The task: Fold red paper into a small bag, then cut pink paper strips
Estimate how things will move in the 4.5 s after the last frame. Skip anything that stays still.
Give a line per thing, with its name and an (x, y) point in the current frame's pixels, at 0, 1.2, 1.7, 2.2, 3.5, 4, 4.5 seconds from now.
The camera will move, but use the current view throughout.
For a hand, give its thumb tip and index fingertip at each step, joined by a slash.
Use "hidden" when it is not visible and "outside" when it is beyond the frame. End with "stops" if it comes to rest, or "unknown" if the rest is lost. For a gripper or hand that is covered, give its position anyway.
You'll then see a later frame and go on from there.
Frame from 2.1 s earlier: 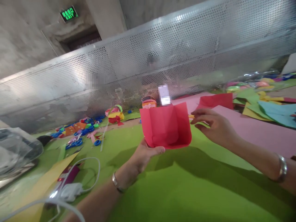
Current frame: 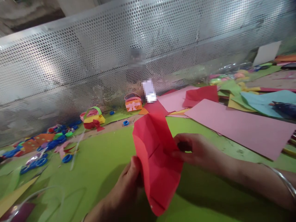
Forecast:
folded red paper bag: (157, 160) (156, 157) (151, 154) (191, 195) (192, 194) (204, 192) (206, 194)
left hand: (139, 157)/(159, 159) (149, 179)/(163, 155) (147, 168)/(159, 158) (167, 175)/(167, 156) (162, 175)/(168, 176) (162, 173)/(162, 176) (162, 176)/(164, 184)
right hand: (171, 151)/(172, 153) (171, 161)/(173, 160) (174, 161)/(176, 159) (172, 157)/(175, 160) (180, 181)/(171, 183) (176, 161)/(176, 159) (193, 179)/(180, 178)

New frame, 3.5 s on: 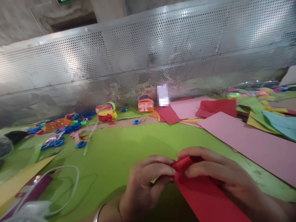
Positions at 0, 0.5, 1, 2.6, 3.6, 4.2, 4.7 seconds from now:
folded red paper bag: (206, 197) (218, 198) (220, 200) (216, 207) (227, 220) (223, 206) (175, 150)
left hand: (175, 174)/(182, 175) (175, 172)/(176, 174) (175, 174)/(177, 182) (179, 184)/(178, 176) (184, 190)/(191, 202) (194, 190)/(184, 195) unknown
right hand: (193, 183)/(185, 183) (191, 164)/(188, 163) (207, 183)/(192, 182) unknown

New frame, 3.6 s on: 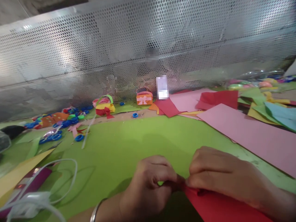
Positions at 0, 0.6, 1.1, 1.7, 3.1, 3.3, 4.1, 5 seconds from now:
folded red paper bag: (222, 208) (219, 195) (173, 142) (174, 124) (192, 130) (195, 131) (178, 140) (182, 150)
left hand: (180, 180)/(187, 191) (191, 181)/(180, 185) unknown

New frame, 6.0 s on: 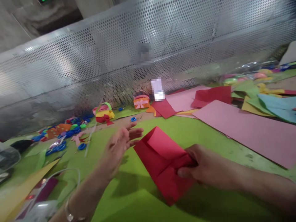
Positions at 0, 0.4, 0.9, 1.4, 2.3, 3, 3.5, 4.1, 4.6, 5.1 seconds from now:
folded red paper bag: (166, 165) (168, 174) (169, 177) (168, 175) (170, 183) (172, 183) (168, 155) (173, 165) (166, 161) (166, 163)
left hand: (127, 126)/(138, 123) (182, 162)/(160, 157) (173, 157)/(163, 155) (163, 147)/(153, 151) (173, 166)/(163, 164) (160, 157)/(160, 156) (138, 121)/(137, 126) (169, 181)/(161, 154) (172, 188)/(165, 162) (175, 200)/(161, 171)
right hand: (179, 174)/(186, 174) (184, 178)/(192, 177) (176, 152)/(182, 164) (176, 149)/(185, 163) (178, 157)/(184, 171) (176, 155)/(181, 169) (178, 142)/(179, 152) (184, 160)/(184, 156) (171, 177)/(166, 178) (172, 180)/(169, 183)

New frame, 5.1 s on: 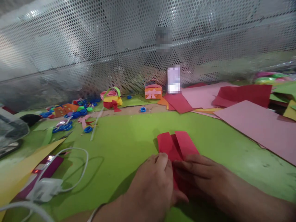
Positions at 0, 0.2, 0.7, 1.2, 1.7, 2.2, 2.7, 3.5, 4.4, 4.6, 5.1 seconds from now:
folded red paper bag: (179, 162) (178, 161) (183, 168) (193, 180) (199, 182) (194, 159) (212, 192) (213, 214) (196, 196) (205, 201) (203, 195)
left hand: (186, 202)/(170, 168) (183, 186)/(170, 156) (155, 137)/(151, 126) (177, 180)/(169, 147) (183, 177)/(173, 149) (174, 160)/(181, 148) (180, 162)/(190, 165) (190, 178)/(173, 187) (181, 164)/(171, 181) (190, 170)/(190, 183) (192, 174)/(178, 184)
right hand: (188, 183)/(180, 183) (187, 181)/(175, 177) (189, 198)/(174, 184) (197, 151)/(187, 147) (196, 148)/(188, 138) (205, 139)/(198, 140) (228, 153)/(221, 150) (202, 176)/(198, 176) (213, 142)/(208, 144) (197, 165)/(191, 127) (201, 165)/(185, 134)

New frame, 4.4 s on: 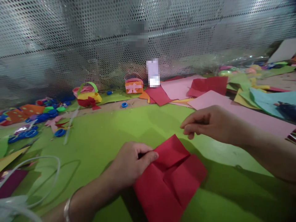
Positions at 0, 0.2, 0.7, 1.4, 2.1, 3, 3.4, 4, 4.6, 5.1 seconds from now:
folded red paper bag: (170, 179) (177, 181) (175, 176) (169, 165) (177, 172) (177, 180) (180, 182) (176, 177) (174, 178) (178, 179)
left hand: (158, 154)/(150, 170) (166, 157)/(166, 169) (167, 160)/(156, 172) (157, 150)/(155, 140) (162, 152)/(163, 157) (165, 154)/(162, 164) (167, 154)/(157, 169) (164, 151)/(160, 164) (162, 150)/(161, 162) (167, 152)/(163, 163)
right hand: (183, 130)/(180, 132) (170, 152)/(167, 118) (174, 151)/(162, 126) (175, 128)/(168, 127) (174, 131)/(170, 134) (168, 149)/(168, 152) (168, 143)/(171, 152) (170, 147)/(162, 150) (173, 151)/(159, 150) (178, 152)/(161, 156)

